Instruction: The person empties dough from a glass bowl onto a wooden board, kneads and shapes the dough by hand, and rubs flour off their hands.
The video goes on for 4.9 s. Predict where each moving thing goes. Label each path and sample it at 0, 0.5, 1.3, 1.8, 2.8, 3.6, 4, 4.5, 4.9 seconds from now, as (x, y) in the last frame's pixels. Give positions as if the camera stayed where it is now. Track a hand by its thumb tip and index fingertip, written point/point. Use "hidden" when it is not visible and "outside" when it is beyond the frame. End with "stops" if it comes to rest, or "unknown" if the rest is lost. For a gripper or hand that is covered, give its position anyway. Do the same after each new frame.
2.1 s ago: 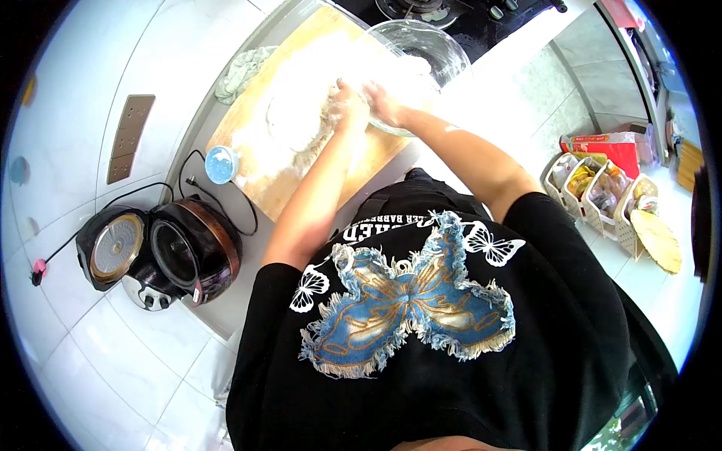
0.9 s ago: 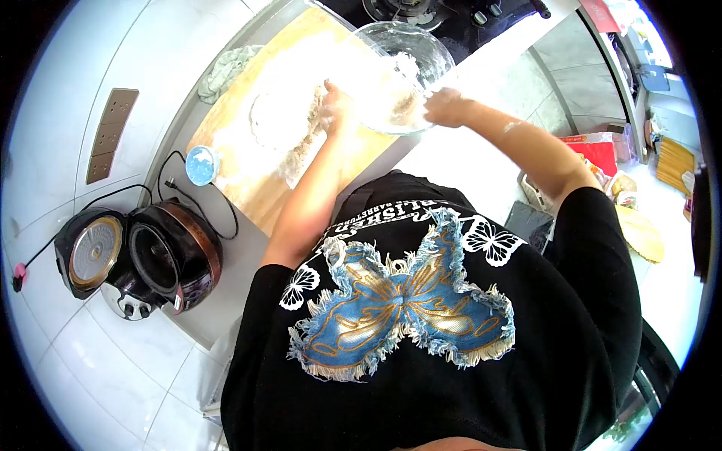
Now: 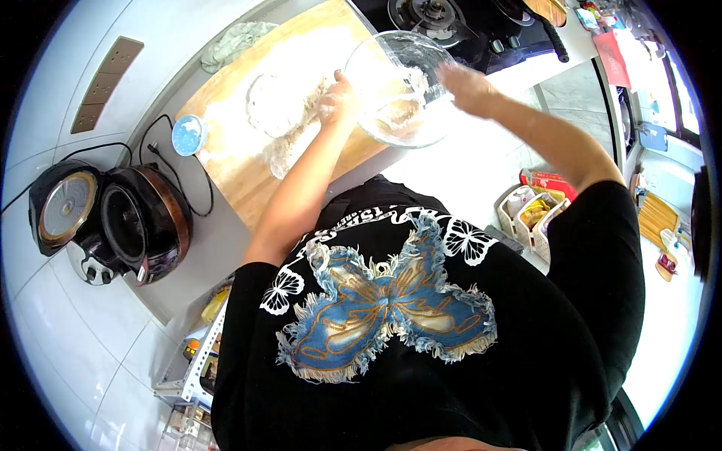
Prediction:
clear glass bowl: (402, 88) (409, 88) (401, 88) (380, 53) (341, 37) (466, 55) (461, 67) stops
lump of pale dough: (284, 106) (288, 106) (265, 115) (265, 115) (265, 115) (265, 115) (265, 115) (297, 94) (304, 89)
left hand: (348, 91)/(330, 75) (347, 89)/(330, 78) (366, 117)/(370, 111) (311, 75)/(307, 64) (305, 35)/(310, 24) (337, 19)/(327, 2) (276, 84)/(271, 73) (297, 111)/(280, 82) (298, 114)/(281, 83)
right hand: (453, 95)/(441, 77) (377, 134)/(368, 122) (443, 116)/(436, 108) (428, 93)/(429, 59) (401, 51)/(408, 19) (479, 106)/(486, 98) (472, 113)/(473, 109) (470, 104)/(468, 103) (426, 46)/(428, 42)

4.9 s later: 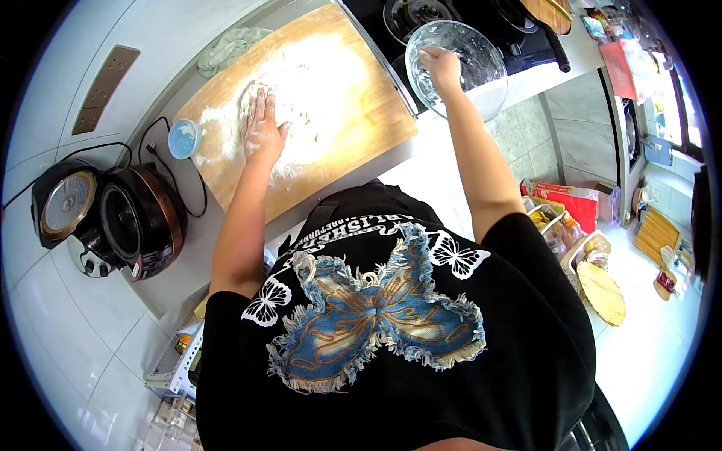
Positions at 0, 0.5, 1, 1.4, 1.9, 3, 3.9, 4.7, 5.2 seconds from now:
clear glass bowl: (458, 71) (453, 66) (436, 65) stops
lump of pale dough: (276, 107) (248, 120) (222, 136) (216, 134) (229, 123) (229, 155) (192, 140) (195, 164) (196, 134)
left hand: (287, 122)/(270, 92) (285, 126)/(268, 96) (279, 121)/(269, 98) (277, 126)/(272, 104) (283, 116)/(281, 92) (255, 107)/(237, 90) (271, 140)/(244, 121) (284, 126)/(239, 116) (277, 133)/(242, 128)
right hand: (420, 54)/(422, 50) (414, 47)/(415, 49) (285, 106)/(275, 90) (292, 122)/(287, 104) (305, 123)/(290, 111) (305, 129)/(307, 125) (256, 116)/(248, 108) (253, 104)/(250, 97) (245, 115)/(240, 112)

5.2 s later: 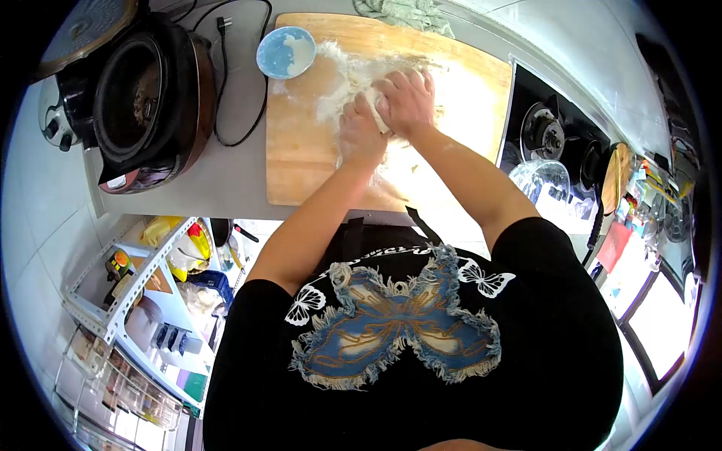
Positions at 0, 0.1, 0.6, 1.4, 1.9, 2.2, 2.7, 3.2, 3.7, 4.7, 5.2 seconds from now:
lump of pale dough: (381, 108) (377, 104) (407, 120) (403, 98) (408, 106) (447, 155) (415, 162) (412, 155) (417, 164) (417, 166) (415, 151)
left hand: (385, 131)/(358, 97) (388, 119)/(353, 90) (439, 164)/(406, 125) (403, 136)/(359, 108) (417, 136)/(385, 125) (439, 184)/(412, 160) (381, 175)/(368, 142) (418, 164)/(428, 133) (420, 178)/(439, 157) (382, 158)/(388, 145) (375, 157)/(342, 131)
right hand: (382, 96)/(378, 87) (374, 84)/(375, 77) (411, 109)/(410, 91) (404, 64)/(399, 49) (431, 92)/(442, 87) (468, 127)/(479, 126) (476, 153)/(487, 140) (431, 137)/(438, 112) (479, 160)/(486, 148) (451, 204)/(452, 200) (451, 141)/(475, 123)

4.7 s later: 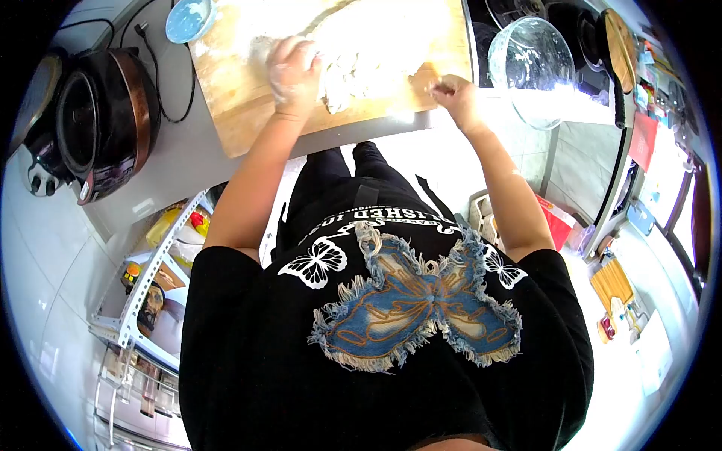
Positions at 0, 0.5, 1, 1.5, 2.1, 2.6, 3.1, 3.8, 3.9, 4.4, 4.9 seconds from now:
lump of pale dough: (361, 54) (364, 47) (339, 45) (273, 44) (259, 41) (285, 40) (247, 64) (249, 56) (250, 47) (263, 46) (275, 46)
left hand: (318, 61)/(315, 43) (323, 70)/(281, 59) (303, 68)/(277, 61) (246, 70)/(215, 64) (292, 33)/(272, 10) outside (239, 96)/(238, 58) (276, 48)/(261, 16) (299, 25)/outside (304, 35)/(302, 5) (286, 38)/(280, 11)
right hand: (433, 94)/(432, 90) (397, 21)/outside (365, 21)/outside (294, 8)/outside (285, 16)/outside outside (269, 69)/(261, 35) (301, 38)/(292, 23) (323, 22)/(313, 9) (342, 5)/outside (338, 17)/outside

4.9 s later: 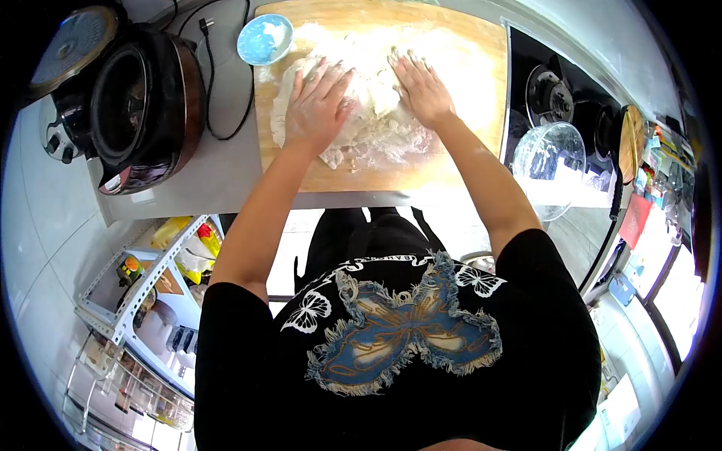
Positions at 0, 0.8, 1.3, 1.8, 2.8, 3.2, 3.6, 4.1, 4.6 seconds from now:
lump of pale dough: (343, 107) (344, 111) (340, 107) (337, 107) (337, 105) (337, 106) (335, 102) (327, 99) (336, 102)
left hand: (355, 102)/(356, 73) (339, 112)/(344, 80) (340, 112)/(344, 79) (339, 111)/(343, 80) (338, 112)/(342, 80) (339, 111)/(342, 81) (336, 111)/(341, 79) (334, 112)/(340, 79) (313, 98)/(284, 69)
right hand: (398, 88)/(395, 62) (409, 133)/(410, 105) (381, 82)/(381, 53) (386, 84)/(393, 56) (412, 117)/(401, 92) (408, 106)/(393, 84) (384, 90)/(377, 62) (352, 53)/(348, 26) (407, 70)/(403, 60)

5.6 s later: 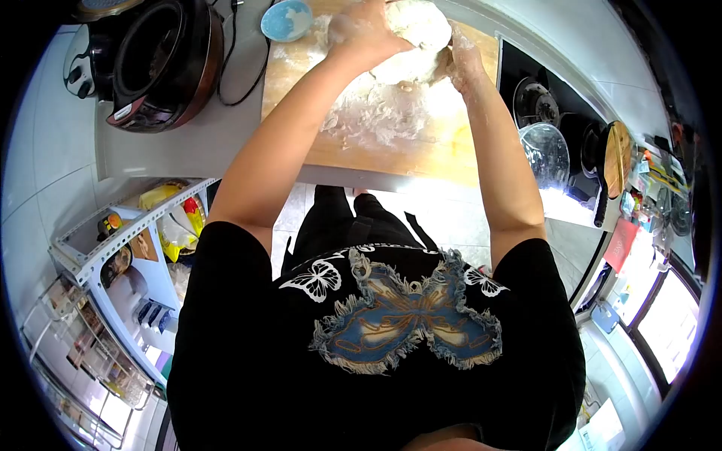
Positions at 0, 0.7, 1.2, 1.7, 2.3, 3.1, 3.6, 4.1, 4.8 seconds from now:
lump of pale dough: (410, 39) (379, 73) (379, 71) (373, 66) (379, 70) (370, 71) (384, 77) (382, 75) (392, 50)
left hand: (412, 43)/(391, 6) (397, 76)/(397, 47) (388, 78)/(385, 48) (373, 64)/(366, 40) (381, 71)/(377, 50) (403, 76)/(401, 56) (348, 89)/(336, 86) (347, 83)/(336, 80) (380, 25)/(410, 33)
right hand: (446, 24)/(431, 28) (400, 76)/(400, 54) (395, 85)/(405, 58) (378, 70)/(390, 46) (393, 61)/(398, 43) (405, 53)/(409, 42) (437, 62)/(441, 63) (410, 61)/(426, 58) (399, 79)/(404, 49)

